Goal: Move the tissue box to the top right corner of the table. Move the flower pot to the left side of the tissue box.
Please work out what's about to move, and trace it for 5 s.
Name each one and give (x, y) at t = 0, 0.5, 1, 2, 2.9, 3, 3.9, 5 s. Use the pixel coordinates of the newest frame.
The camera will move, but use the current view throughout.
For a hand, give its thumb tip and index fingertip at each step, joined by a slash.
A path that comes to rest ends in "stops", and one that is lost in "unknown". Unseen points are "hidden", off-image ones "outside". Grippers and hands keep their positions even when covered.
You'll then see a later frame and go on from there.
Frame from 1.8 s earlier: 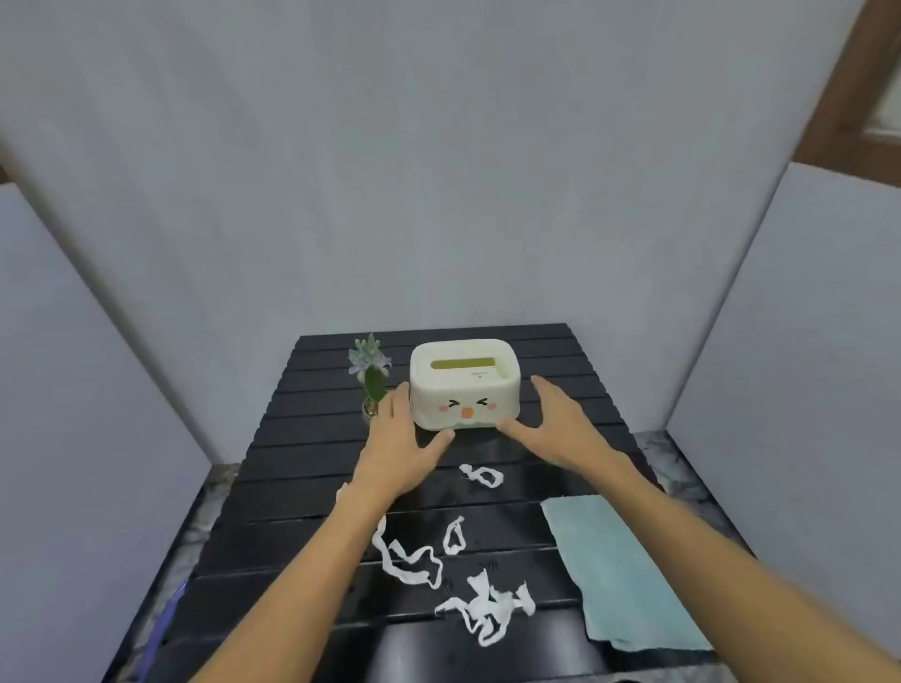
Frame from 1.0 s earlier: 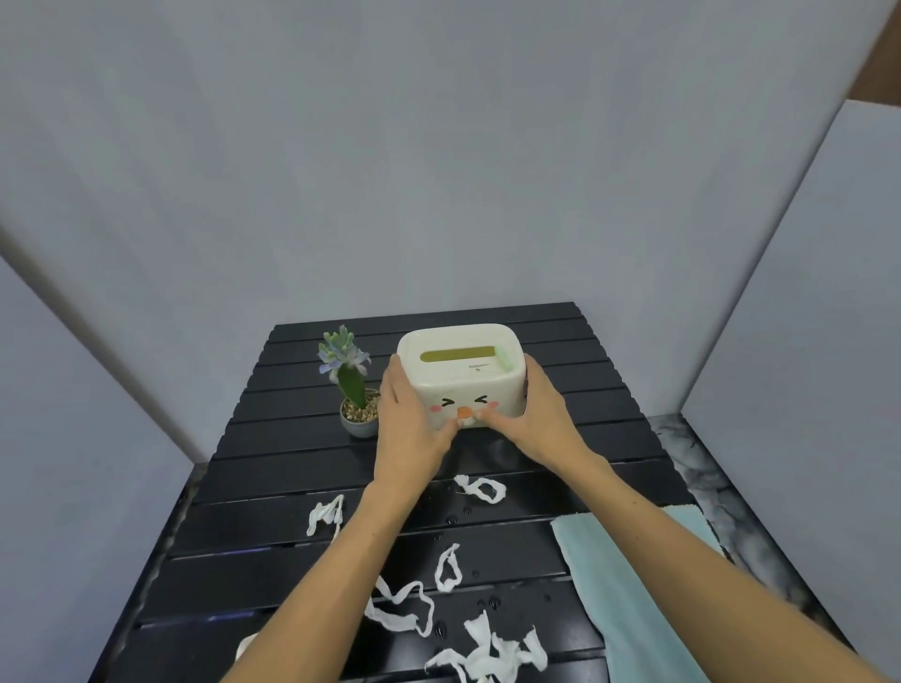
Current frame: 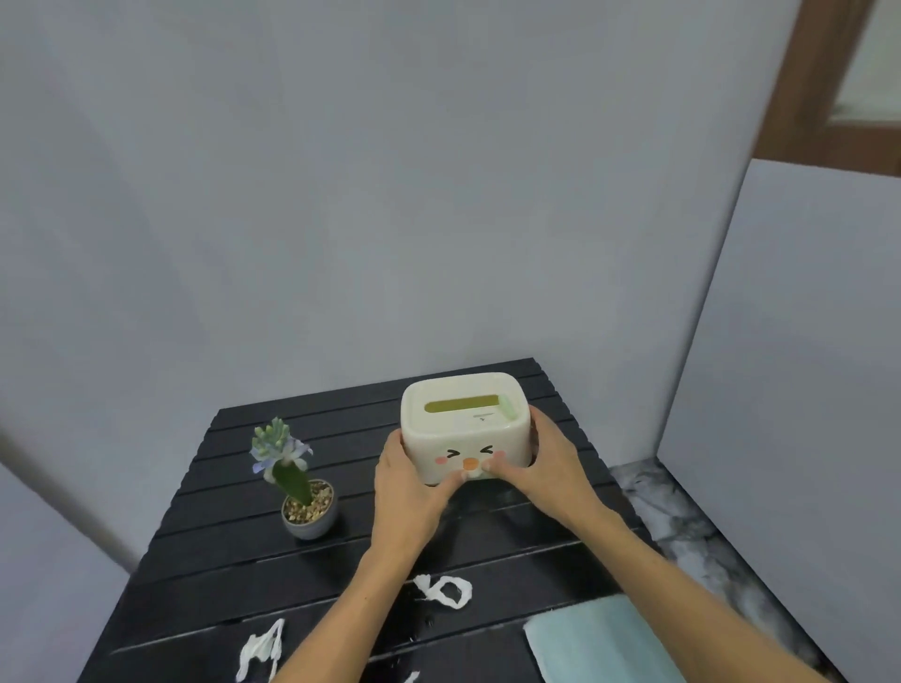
cream tissue box with cartoon face: (466, 425) (491, 379) (496, 366) stops
small gray pot with blue flower: (304, 497) (304, 497) (304, 497) (304, 497) (304, 497) (304, 497) (338, 473) (424, 382)
left hand: (475, 467)/(417, 428) (493, 416)/(445, 359) (497, 400)/(453, 352) (497, 410)/(441, 351) (322, 553)/(278, 507) (321, 547)/(275, 501) (361, 501)/(332, 461) (439, 403)/(415, 379)
right hand: (486, 459)/(509, 408) (507, 408)/(527, 359) (512, 394)/(534, 338) (518, 386)/(551, 329) (373, 522)/(403, 452) (365, 526)/(394, 457) (382, 497)/(405, 442) (443, 465)/(456, 417)

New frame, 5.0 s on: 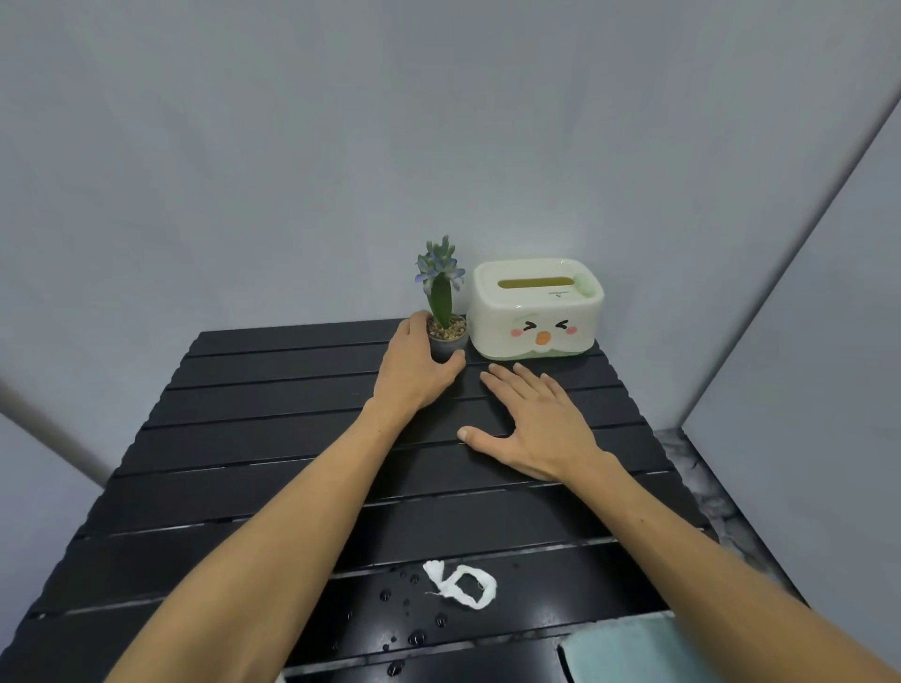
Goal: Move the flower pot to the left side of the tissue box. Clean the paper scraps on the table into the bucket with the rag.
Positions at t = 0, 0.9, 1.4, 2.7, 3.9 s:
light blue rag: (636, 656) (636, 656) (636, 656) (660, 609) (394, 657)
left hand: (462, 351)/(435, 319) (430, 406)/(396, 364) (419, 595)/(381, 509) outside outside
right hand: (464, 427)/(481, 369) (463, 430)/(486, 374) (528, 587)/(554, 480) outside/(699, 665) outside

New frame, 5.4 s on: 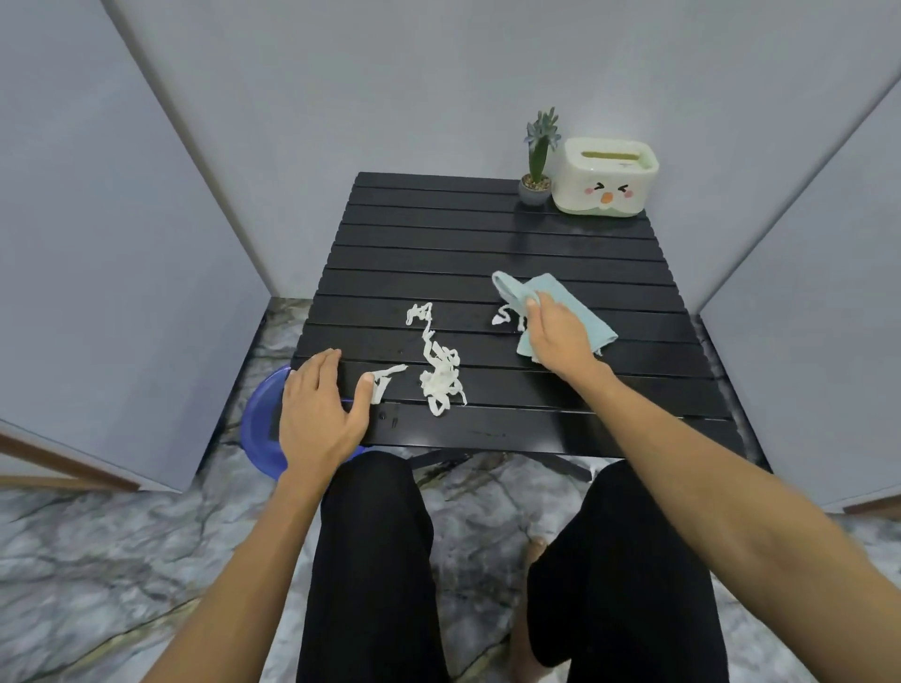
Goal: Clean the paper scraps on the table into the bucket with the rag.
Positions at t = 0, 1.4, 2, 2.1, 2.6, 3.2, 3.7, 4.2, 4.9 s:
light blue rag: (559, 317) (437, 307) (442, 352) (455, 355) (494, 386) (443, 394) (333, 361) (260, 313) (429, 335)
small looped white paper scrap: (505, 317) (394, 330) hidden hidden hidden hidden hidden hidden hidden
crumpled white paper scrap: (442, 384) (442, 384) (444, 397) (445, 397) (438, 391) (405, 388) (293, 359) (265, 437) hidden
folded white paper strip: (383, 380) (383, 380) (383, 380) (383, 380) (383, 380) (371, 382) (276, 367) hidden hidden
left hand: (363, 375)/(335, 357) (343, 373)/(327, 351) (345, 374)/(328, 352) (348, 374)/(329, 352) (340, 381)/(323, 357) (271, 379)/(261, 358) (240, 378)/(234, 362) (219, 367)/(218, 357) (329, 350)/(314, 326)
right hand: (535, 299)/(534, 315) (408, 292)/(418, 319) (430, 332)/(422, 354) (446, 334)/(447, 363) (456, 369)/(457, 389) (416, 382)/(442, 353) (304, 344)/(338, 324) (268, 285)/(252, 287) (402, 320)/(401, 330)

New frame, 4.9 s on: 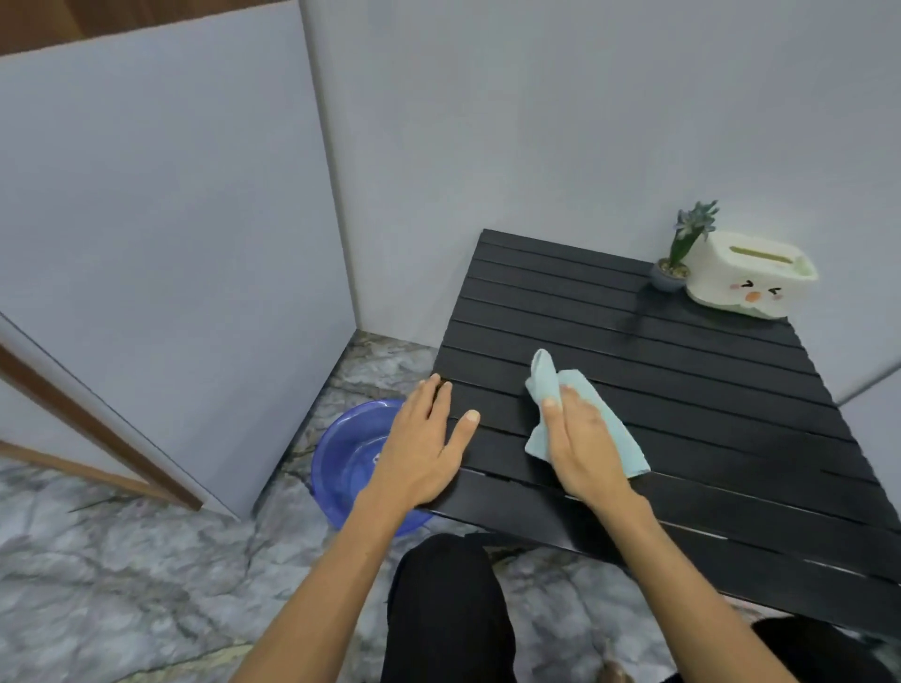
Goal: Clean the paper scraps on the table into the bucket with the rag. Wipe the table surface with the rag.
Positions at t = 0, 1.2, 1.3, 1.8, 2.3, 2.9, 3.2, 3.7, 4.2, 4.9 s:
light blue rag: (580, 418) (542, 407) (545, 415) (649, 435) (602, 452) (794, 482) (741, 477) (635, 456) (646, 459) (555, 492)
left hand: (469, 413)/(444, 381) (512, 407)/(485, 371) (515, 409)/(487, 372) (520, 421)/(489, 379) (544, 419)/(511, 383) (541, 420)/(511, 385) (540, 418)/(511, 385) (537, 422)/(507, 390) (515, 435)/(486, 403) (522, 442)/(494, 411)
right hand: (554, 396)/(539, 404) (530, 403)/(547, 362) (540, 415)/(551, 372) (644, 426)/(681, 390) (627, 450)/(627, 401) (800, 463)/(840, 445) (746, 456)/(797, 451) (633, 458)/(658, 421) (656, 474)/(670, 427) (567, 532)/(572, 464)

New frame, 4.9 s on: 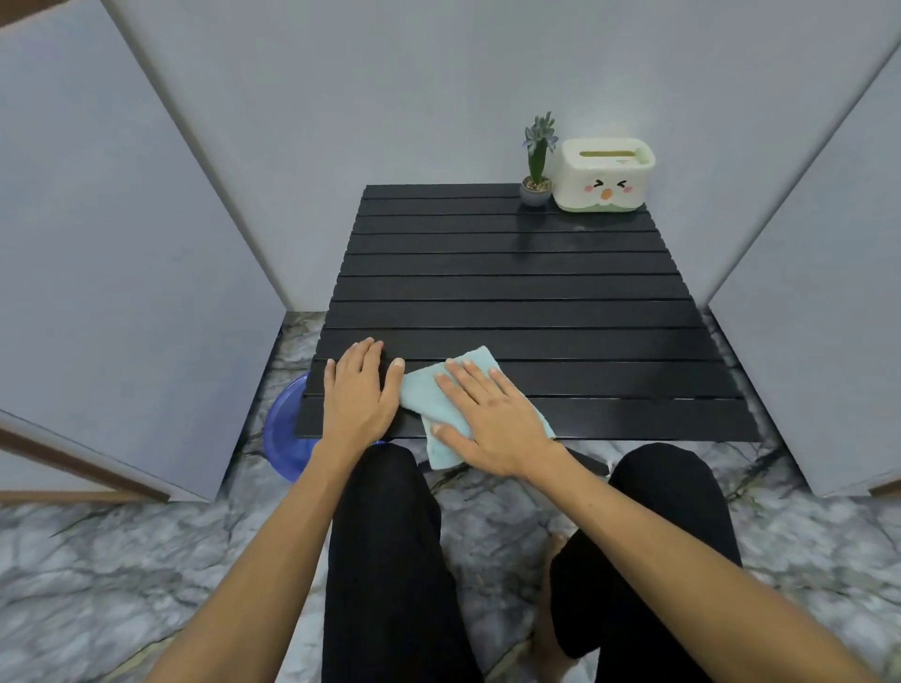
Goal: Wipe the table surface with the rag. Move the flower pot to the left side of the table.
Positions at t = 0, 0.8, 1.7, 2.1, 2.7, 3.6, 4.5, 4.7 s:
small gray pot with blue flower: (535, 183) (535, 183) (535, 183) (535, 183) (535, 183) (535, 183) (500, 212) (473, 227)
light blue rag: (467, 404) (616, 376) (652, 376) stops
left hand: (394, 362)/(378, 345) (527, 381)/(502, 349) (528, 380)/(504, 348) (516, 343)/(494, 312) (512, 285)/(495, 255) (538, 219)/(512, 181) (512, 231)/(494, 204) (486, 245)/(466, 219)
right hand: (439, 423)/(444, 370) (602, 382)/(624, 335) (643, 380)/(662, 335) (612, 341)/(627, 298) (568, 269)/(585, 231) (542, 240)/(557, 215) (541, 242)/(550, 225) (528, 250)/(537, 229)

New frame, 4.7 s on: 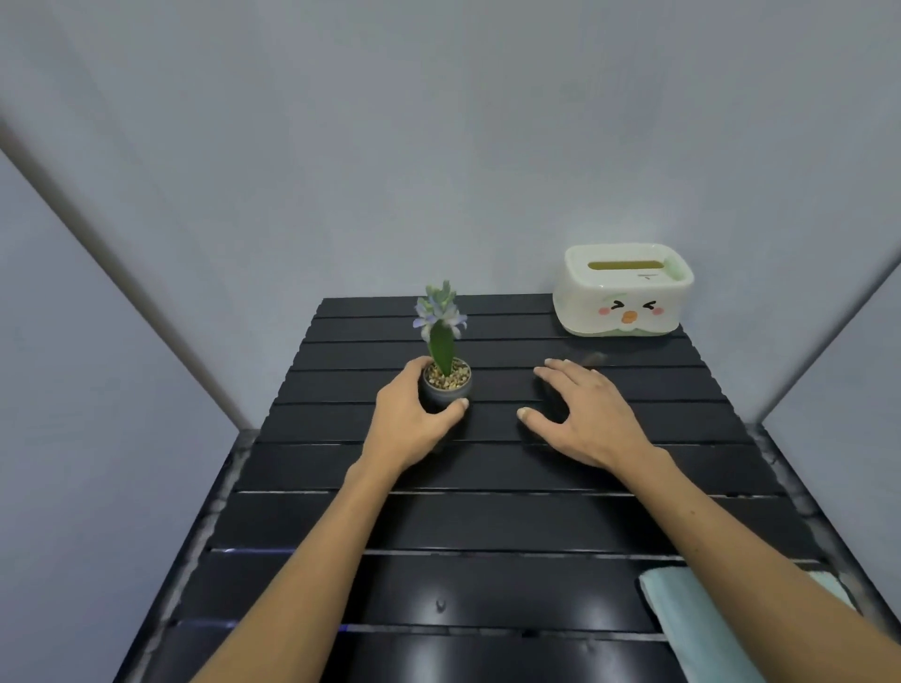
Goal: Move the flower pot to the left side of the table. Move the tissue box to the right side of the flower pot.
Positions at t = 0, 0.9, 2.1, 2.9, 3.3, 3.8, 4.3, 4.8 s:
small gray pot with blue flower: (446, 372) (412, 402) stops
left hand: (464, 401)/(437, 360) (431, 434)/(405, 387) (432, 433)/(399, 386) (444, 431)/(393, 388) (438, 454)/(378, 394) (483, 492)/(424, 427) (602, 370)/(538, 328) (624, 332)/(585, 298)
right hand: (524, 410)/(537, 367) (480, 436)/(498, 387) (483, 437)/(498, 387) (483, 434)/(499, 385) (498, 442)/(515, 389) (594, 421)/(620, 368) (644, 347)/(687, 314) (632, 332)/(665, 304)

